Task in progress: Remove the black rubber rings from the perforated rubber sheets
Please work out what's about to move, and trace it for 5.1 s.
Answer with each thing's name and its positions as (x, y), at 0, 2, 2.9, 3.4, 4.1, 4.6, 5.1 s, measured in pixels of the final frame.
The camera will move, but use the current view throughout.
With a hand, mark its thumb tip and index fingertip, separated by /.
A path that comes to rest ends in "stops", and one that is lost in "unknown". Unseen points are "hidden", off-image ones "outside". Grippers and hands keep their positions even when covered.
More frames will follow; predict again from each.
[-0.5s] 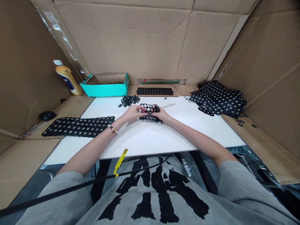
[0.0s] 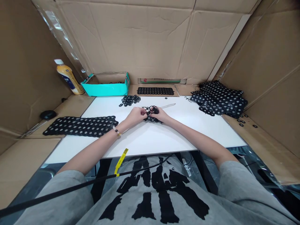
left hand: (146, 115)/(147, 117) (131, 103)/(132, 106) (143, 114)/(143, 114) (128, 101)/(128, 98) (144, 113)/(144, 110) (144, 111)/(146, 109) (144, 112)/(142, 108)

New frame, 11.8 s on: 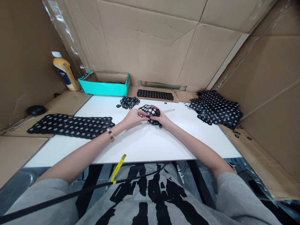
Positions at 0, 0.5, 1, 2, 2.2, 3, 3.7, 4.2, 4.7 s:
left hand: (148, 118)/(146, 117) (145, 115)/(145, 115) (130, 105)/(129, 98) (140, 109)/(140, 107) (149, 119)/(148, 116) (150, 119)/(149, 116) (127, 101)/(127, 98) (146, 115)/(144, 113) (139, 108)/(138, 106)
right hand: (150, 118)/(151, 108) (148, 120)/(150, 108) (149, 120)/(150, 109) (149, 117)/(153, 111) (150, 117)/(152, 110) (149, 117)/(151, 111) (148, 119)/(149, 116) stops

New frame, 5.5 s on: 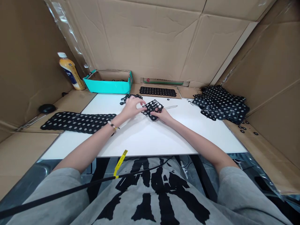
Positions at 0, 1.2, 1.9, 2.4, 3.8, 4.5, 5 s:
black rubber lattice sheet: (153, 109) (153, 108) (151, 108) (160, 104) (159, 92) stops
left hand: (145, 108)/(144, 104) (151, 116)/(150, 114) (136, 105)/(135, 97) (139, 107)/(141, 101) (140, 112)/(142, 109) (140, 112)/(142, 110) (134, 105)/(136, 103)
right hand: (150, 113)/(156, 112) (151, 115)/(152, 111) (149, 116)/(150, 111) (167, 90)/(169, 94) (173, 90)/(177, 86) (162, 93)/(163, 92) unknown

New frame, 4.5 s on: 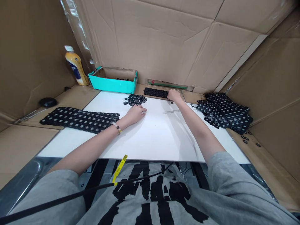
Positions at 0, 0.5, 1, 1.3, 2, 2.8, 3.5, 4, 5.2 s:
black perforated rubber sheet with rings: (80, 119) (80, 119) (83, 123) (83, 122) (94, 122) (136, 125) stops
white pen-shaped tool: (172, 111) (172, 111) (172, 111) (172, 111) (192, 107) (176, 114) stops
left hand: (144, 113)/(146, 112) (139, 106)/(140, 104) (108, 121)/(112, 117) (112, 121)/(113, 117) (126, 117)/(124, 117) (163, 120)/(161, 120) (164, 120)/(162, 120) (164, 122)/(163, 121) (159, 119)/(158, 116)

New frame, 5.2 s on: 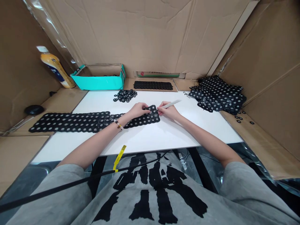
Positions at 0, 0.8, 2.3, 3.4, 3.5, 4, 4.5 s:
white pen-shaped tool: (169, 104) (164, 106) (169, 105) (166, 108) (167, 108) (164, 112) (167, 108)
left hand: (151, 112)/(150, 109) (153, 114)/(151, 115) (151, 113)/(150, 113) (151, 117)/(150, 114) stops

